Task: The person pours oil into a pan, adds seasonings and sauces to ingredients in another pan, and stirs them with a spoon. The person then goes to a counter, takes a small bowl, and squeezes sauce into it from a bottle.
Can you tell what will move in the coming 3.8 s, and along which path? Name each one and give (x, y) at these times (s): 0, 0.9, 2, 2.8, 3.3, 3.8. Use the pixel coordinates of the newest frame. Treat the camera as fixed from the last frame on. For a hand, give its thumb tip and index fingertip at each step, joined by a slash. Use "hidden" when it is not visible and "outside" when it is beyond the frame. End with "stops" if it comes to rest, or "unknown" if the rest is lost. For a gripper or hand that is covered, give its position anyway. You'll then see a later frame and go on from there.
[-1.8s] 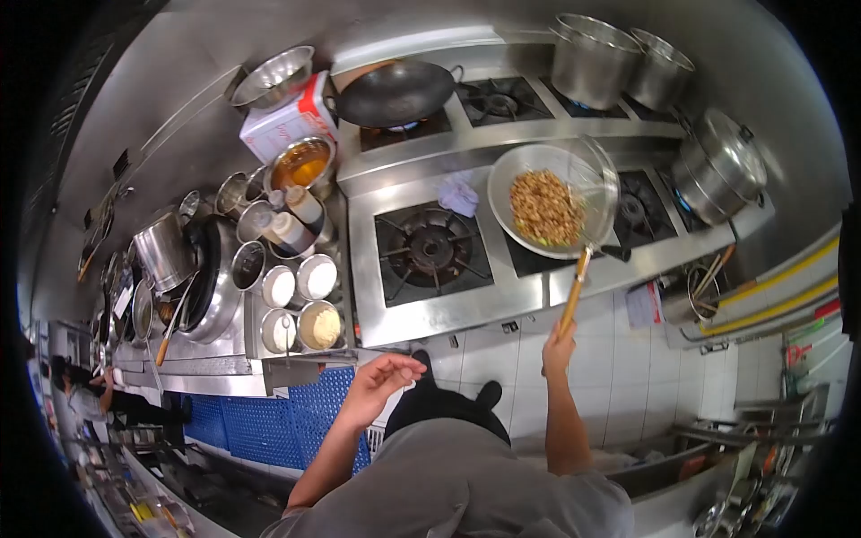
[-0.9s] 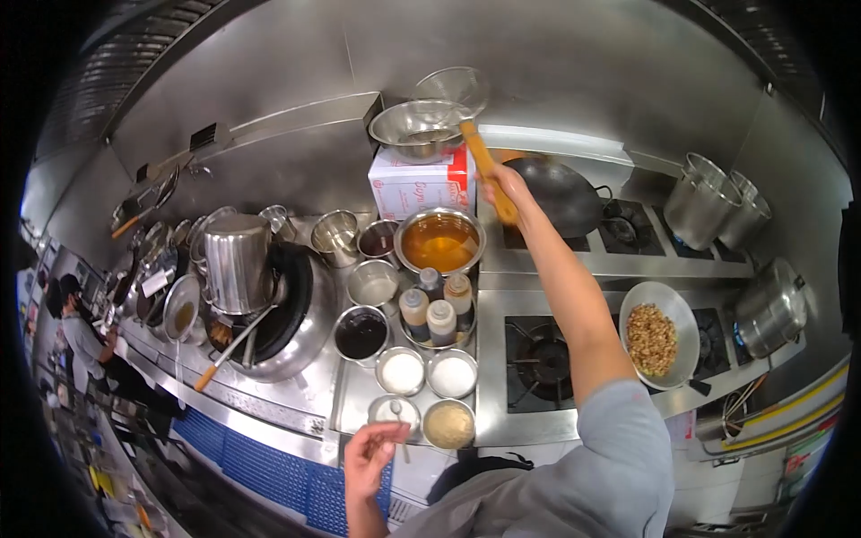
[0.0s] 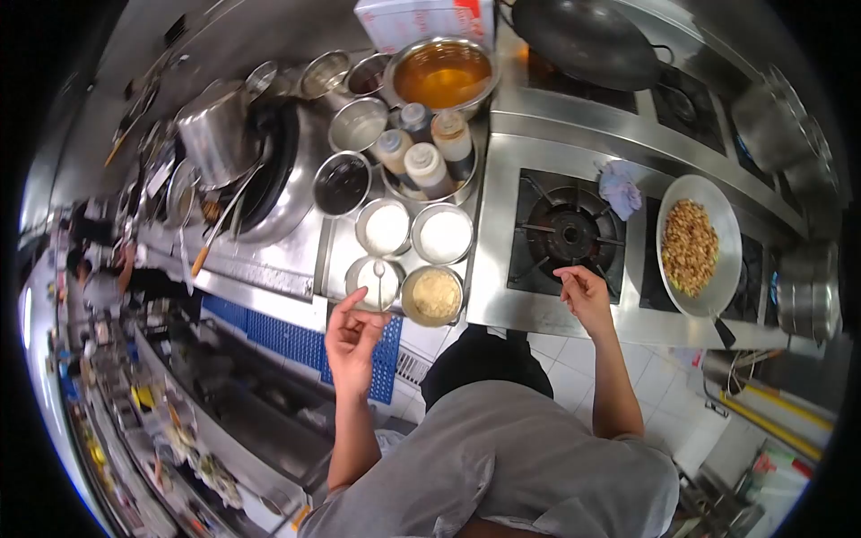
steel pot holding utensils: (732, 363) (732, 363) (732, 363) (724, 382) (707, 501) outside
left hand: (376, 316)/(362, 290) (453, 362)/(450, 359) (712, 384)/(711, 379) (729, 377)/(729, 374) (726, 481)/(726, 478) outside
right hand: (561, 274)/(553, 274) (591, 394)/(588, 396) (630, 453)/(624, 453) (716, 406)/(712, 408) (692, 524)/(686, 524) outside

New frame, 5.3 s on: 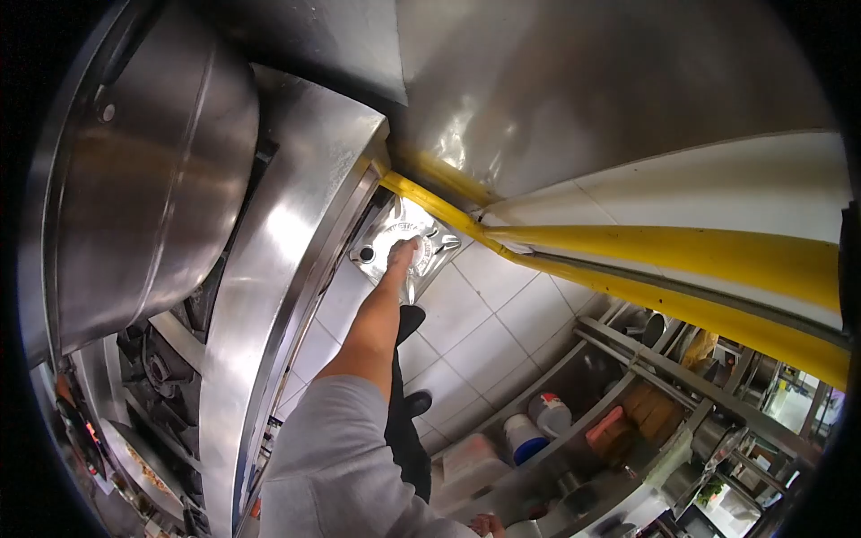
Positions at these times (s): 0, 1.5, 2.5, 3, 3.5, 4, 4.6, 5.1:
large red and white oil tin: (406, 250) outside hidden hidden hidden hidden hidden hidden
left hand: (415, 242)/(415, 249) outside unknown
right hand: (484, 516)/(477, 516) (353, 483)/(352, 483) outside outside unknown

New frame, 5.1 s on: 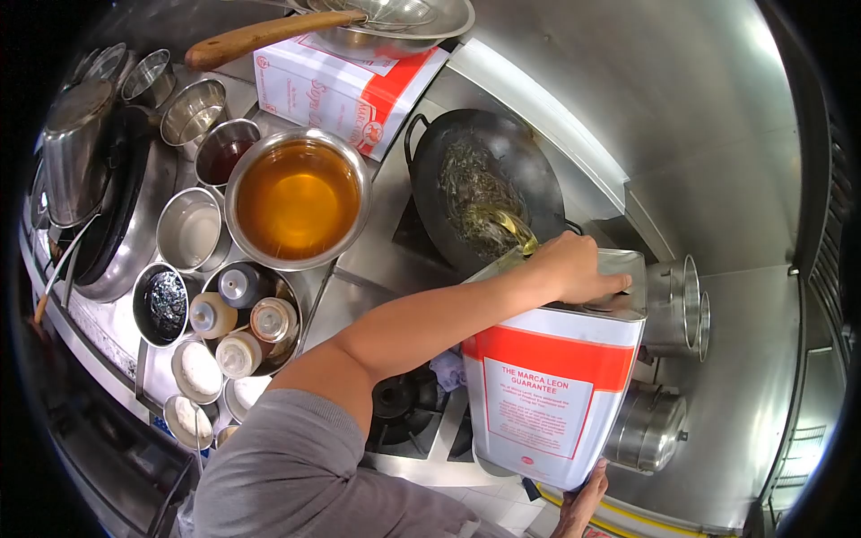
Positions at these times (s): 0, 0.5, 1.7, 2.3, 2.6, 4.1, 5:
large red and white oil tin: (552, 363) (549, 355) (549, 355) (547, 360) (547, 358) (547, 373) outside
left hand: (627, 283)/(576, 280) (617, 269)/(568, 273) (609, 260)/(555, 267) (608, 262)/(552, 269) (605, 260)/(551, 268) (644, 314)/(582, 294) outside
right hand: (609, 460)/(587, 459) (614, 456)/(591, 460) (622, 455)/(608, 462) (626, 455)/(610, 475) (627, 456)/(612, 474) (573, 474)/(568, 465) outside/(421, 530)

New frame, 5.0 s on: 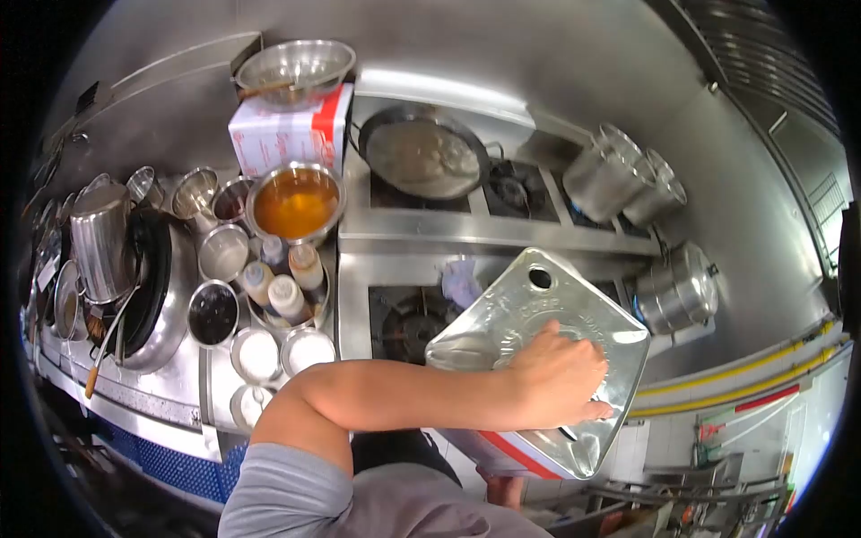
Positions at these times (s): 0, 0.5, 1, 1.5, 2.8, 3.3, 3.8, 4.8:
steel pot holding utensils: hidden hidden outside outside outside (644, 467) (618, 403) (617, 391)
large red and white oil tin: (538, 366) (575, 467) (569, 474) (575, 440) (572, 395) stops
left hand: (601, 411)/(569, 368) (647, 506)/(631, 488) (668, 491)/(657, 481) (624, 451)/(616, 443) (655, 478)/(647, 480) (664, 451)/(659, 433) (640, 392)/(635, 379) (593, 434)/(579, 433)
right hand: (518, 452)/(508, 442) (541, 492)/(533, 487) (545, 516)/(540, 510) outside outside (657, 480)/(658, 479) (627, 412)/(627, 414) (616, 393)/(615, 401)

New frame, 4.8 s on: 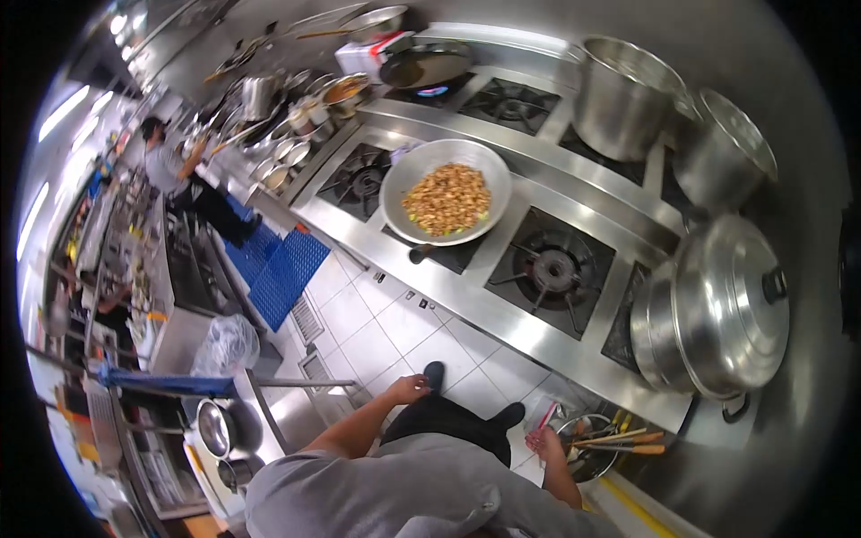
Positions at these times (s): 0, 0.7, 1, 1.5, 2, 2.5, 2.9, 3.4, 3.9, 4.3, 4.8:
long metal spoon: hidden hidden hidden (249, 168) (249, 156) (243, 148) (263, 146) (351, 160) (438, 178) (372, 155) (265, 161)
steel bowl of white seasoning: hidden (265, 172) (265, 172) (265, 172) (263, 171) (254, 165) (271, 155) (350, 162) (340, 151) (247, 149) (262, 168)
left hand: (428, 390)/(424, 379) (167, 364)/(159, 387) (174, 363)/(181, 365) (224, 270)/(223, 283) (249, 173)/(249, 177) (243, 169)/(240, 174) (256, 162)/(253, 166) (328, 166)/(324, 170) (321, 158)/(316, 161) (238, 161)/(239, 163) (256, 177)/(256, 179)
right hand: (545, 422)/(536, 430) (314, 308)/(319, 311) (277, 285)/(281, 287) (246, 190)/(246, 179) (256, 159)/(258, 157) (247, 162)/(246, 156) (265, 153)/(269, 151) (360, 170)/(361, 171) (428, 193)/(439, 192) (363, 161)/(372, 160) (269, 169)/(269, 166)

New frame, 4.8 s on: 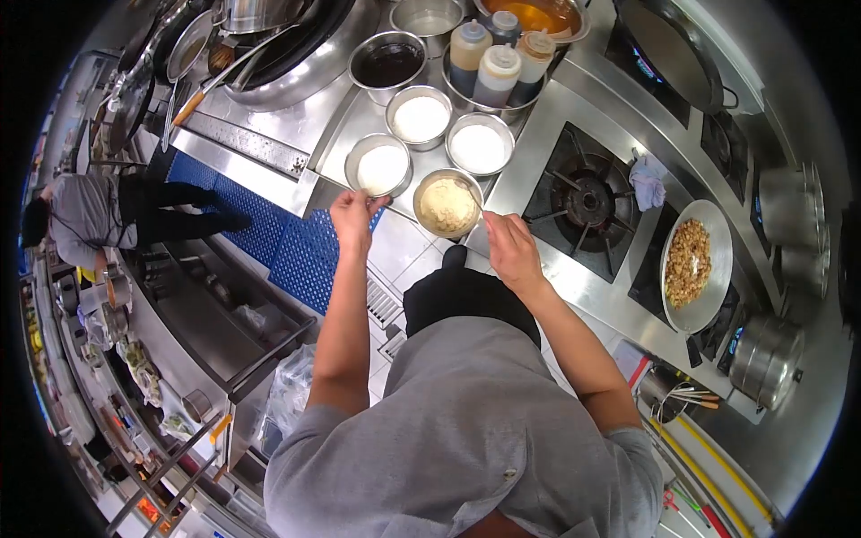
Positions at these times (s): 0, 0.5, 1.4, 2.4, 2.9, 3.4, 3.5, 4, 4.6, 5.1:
long metal spoon: (475, 204) (466, 202) (702, 299) (673, 239) (532, 191) (495, 173) (483, 159) (486, 143) (701, 283) (733, 317)
steel bowl of yellow powder: (448, 203) (445, 205) (662, 263) (440, 204) stops
steel bowl of white seasoning: (418, 117) (418, 117) (418, 117) (418, 117) (418, 117) (416, 121) (416, 117) (446, 115) (687, 250) (719, 257)
left hand: (364, 190)/(367, 196) (420, 218)/(414, 226) (649, 273)/(646, 281) (421, 229)/(421, 238) (377, 128)/(365, 125) (388, 122)/(376, 129) (387, 117)/(374, 124) (407, 120)/(393, 133) (671, 231)/(658, 238) (709, 246)/(700, 252)
right hand: (492, 227)/(489, 217) (495, 202)/(489, 203) (721, 319)/(710, 309) (695, 284)/(691, 269) (584, 225)/(573, 214) (551, 209)/(535, 200) (535, 191)/(521, 183) (527, 168)/(522, 164) (726, 312)/(713, 302) (742, 334)/(735, 329)

